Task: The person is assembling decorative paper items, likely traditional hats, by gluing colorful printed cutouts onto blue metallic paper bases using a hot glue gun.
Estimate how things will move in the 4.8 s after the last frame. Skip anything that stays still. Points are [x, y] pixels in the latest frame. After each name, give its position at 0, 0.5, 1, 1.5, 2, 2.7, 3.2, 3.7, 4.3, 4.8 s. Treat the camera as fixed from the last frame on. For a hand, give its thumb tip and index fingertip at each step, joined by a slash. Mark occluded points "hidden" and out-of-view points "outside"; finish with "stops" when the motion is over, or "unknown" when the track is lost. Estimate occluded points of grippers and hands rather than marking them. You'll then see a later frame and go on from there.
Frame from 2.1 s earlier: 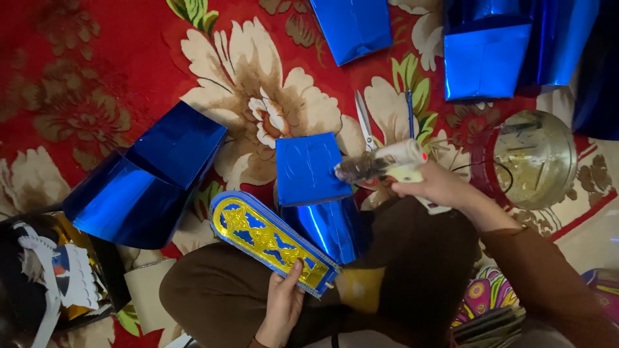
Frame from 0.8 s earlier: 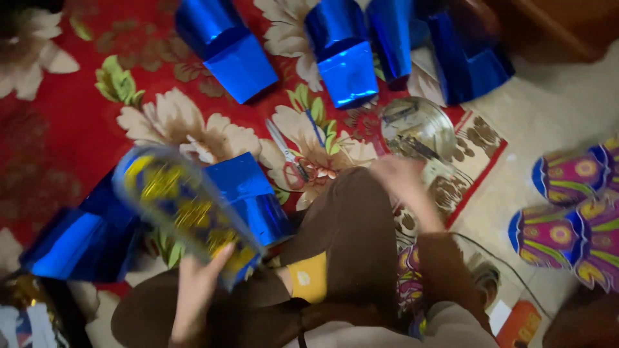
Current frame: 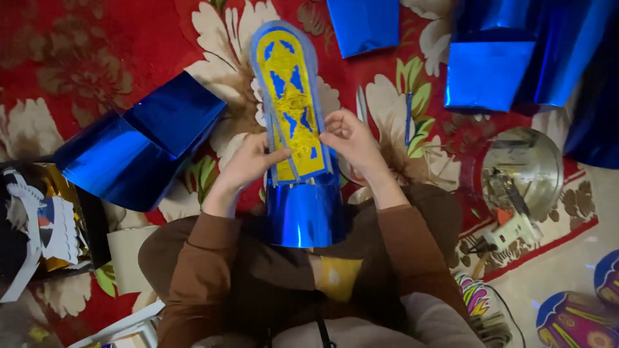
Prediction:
gold and blue paper wing: [292, 104] [350, 72] [329, 104] [328, 111] [315, 112] [317, 113] [314, 111] [317, 104] [314, 97] [310, 96]
gold and blue paper wing: [272, 121] [269, 80] [278, 101] [276, 108] [267, 110] [271, 113] [270, 113] [273, 109] [271, 101] [268, 99]
left hand: [294, 155]/[291, 154] [278, 118]/[276, 116] [292, 126]/[286, 132] [288, 129]/[280, 131] [278, 134]/[271, 137] [282, 138]/[273, 140] [285, 141]/[274, 141] [287, 139]/[277, 138] [282, 141]/[286, 134] [280, 145]/[288, 140]
right hand: [317, 136]/[325, 122] [341, 111]/[348, 110] [324, 128]/[332, 131] [326, 133]/[331, 134] [319, 134]/[324, 131] [322, 134]/[327, 130] [315, 138]/[313, 128] [301, 153]/[298, 141] [301, 147]/[291, 146] [294, 146]/[293, 137]

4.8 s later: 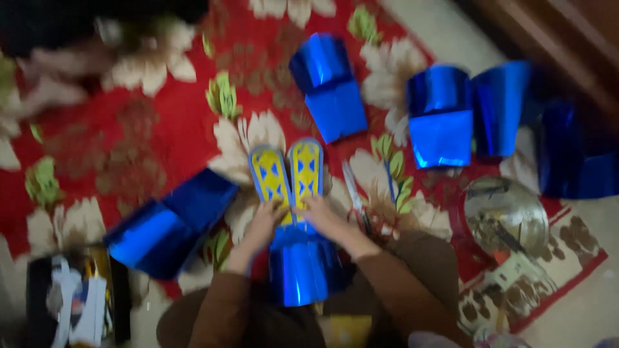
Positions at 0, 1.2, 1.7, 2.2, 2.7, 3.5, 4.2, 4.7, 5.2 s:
left hand: [284, 218]/[290, 213] [277, 230]/[292, 226] [276, 232]/[290, 228] [277, 232]/[289, 229] [279, 231]/[285, 232] [268, 227]/[286, 222] [313, 252]/[319, 245] [317, 277]/[321, 271] [328, 291]/[333, 285]
right hand: [295, 216]/[293, 210] [302, 219]/[294, 210] [301, 220]/[294, 212] [298, 221]/[286, 220] [298, 220]/[286, 220] [411, 281]/[412, 262] outside outside outside

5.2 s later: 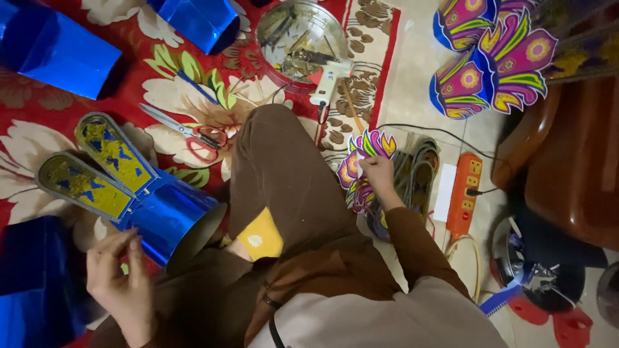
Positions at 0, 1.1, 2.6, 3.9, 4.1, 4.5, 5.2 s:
white hot glue gun: [330, 73] [330, 73] [330, 73] [268, 139] [247, 159] [214, 175] [190, 190]
pink floral paper cutout: [366, 162] [275, 196] [268, 184] [113, 159] [104, 175] [93, 178] [100, 171]
left hand: [138, 242]/[135, 234] [253, 204]/[257, 189] [247, 204]/[239, 187] [90, 229]/[92, 225] [80, 241]/[84, 241] [77, 245]/[78, 242] [83, 245]/[88, 242]
right hand: [363, 163]/[364, 167] [291, 194]/[296, 190] [290, 209]/[279, 203] [274, 173]/[259, 150] [259, 188]/[247, 167] [234, 200]/[218, 170] [214, 219]/[196, 194]

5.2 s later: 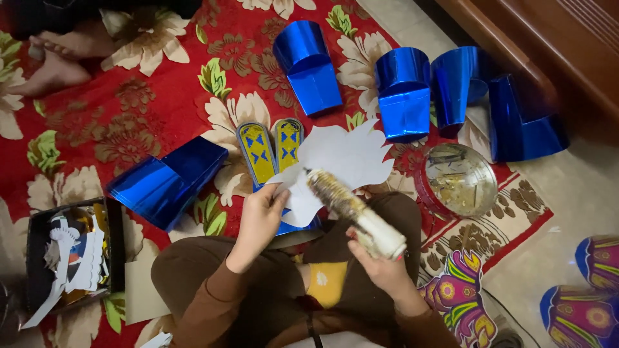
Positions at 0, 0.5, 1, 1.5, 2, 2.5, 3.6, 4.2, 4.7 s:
white hot glue gun: [358, 217] [399, 207] [423, 211] [470, 212] [474, 222] stops
pink floral paper cutout: [331, 166] [315, 171] [317, 172] [303, 156] [280, 144] [272, 144] [278, 175] [278, 178] [275, 171]
left hand: [285, 194]/[286, 194] [275, 194]/[279, 191] [282, 198]/[284, 193] [273, 187]/[275, 182] [270, 179]/[270, 171] [237, 173]/[231, 167] [247, 194]/[244, 200] [248, 199]/[246, 204] [244, 183]/[236, 182]
right hand: [353, 246]/[357, 221] [380, 232]/[384, 226] [401, 228]/[402, 221] [456, 215]/[477, 233] [285, 188]/[276, 185] [297, 134]/[302, 129] [303, 174]/[306, 179] [302, 178]/[304, 182] [304, 169]/[314, 146]

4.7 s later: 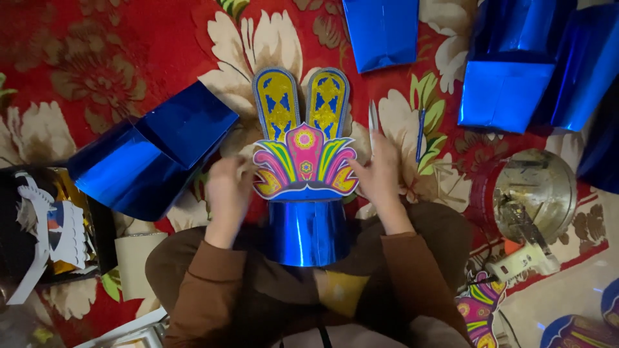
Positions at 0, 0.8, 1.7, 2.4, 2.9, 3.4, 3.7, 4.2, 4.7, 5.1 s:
white hot glue gun: [528, 251] [528, 251] [528, 251] [528, 251] [528, 251] [528, 251] [528, 251] [528, 251] [526, 253] outside
pink floral paper cutout: [305, 162] [305, 163] [302, 158] [287, 138] stops
pink floral paper cutout: [480, 309] [480, 309] [480, 309] [480, 309] [476, 330] [486, 343] [495, 347] outside [430, 298] [441, 275]
left hand: [261, 170]/[249, 165] [284, 188]/[301, 178] [250, 210]/[277, 203] [359, 318]/[372, 316] [360, 334]/[374, 333] [361, 334]/[374, 331] outside/[408, 345] [433, 322]/[433, 308] [384, 289]/[390, 284] [375, 276]/[377, 262]
right hand: [344, 162]/[365, 132] [310, 181]/[299, 154] [337, 200]/[325, 177] [501, 340]/[503, 338] [465, 299]/[478, 305] [484, 321]/[480, 326] [486, 340]/[485, 343] outside/[530, 336] [508, 247]/[509, 245] [546, 345]/[548, 334]

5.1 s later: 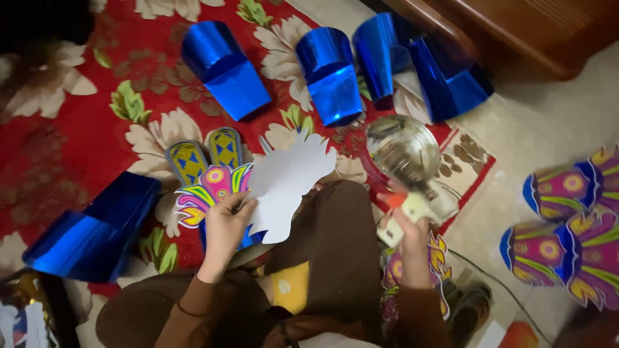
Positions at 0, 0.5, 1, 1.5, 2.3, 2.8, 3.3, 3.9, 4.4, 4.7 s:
white hot glue gun: [414, 193] [353, 201] [313, 237] [293, 231] [346, 186] [402, 183] [397, 177] stops
pink floral paper cutout: [288, 182] [261, 185] [243, 171] [246, 167] [263, 183] [264, 171] [228, 161] [194, 197] [216, 192] [225, 198]
left hand: [252, 204]/[251, 197] [226, 211]/[222, 201] [208, 205]/[205, 198] [215, 209]/[212, 198] [232, 214]/[234, 207] [236, 202]/[238, 196] [211, 199]/[216, 190] [166, 227]/[157, 215] [175, 222]/[172, 225] [182, 219]/[177, 227]
right hand: [390, 201]/[395, 198] [347, 228]/[344, 217] [320, 265]/[324, 231] [300, 259]/[299, 235] [335, 212]/[336, 207] [392, 187]/[397, 188] [376, 178]/[389, 188] [219, 187]/[219, 181] [258, 172]/[262, 169] [269, 185]/[271, 188]

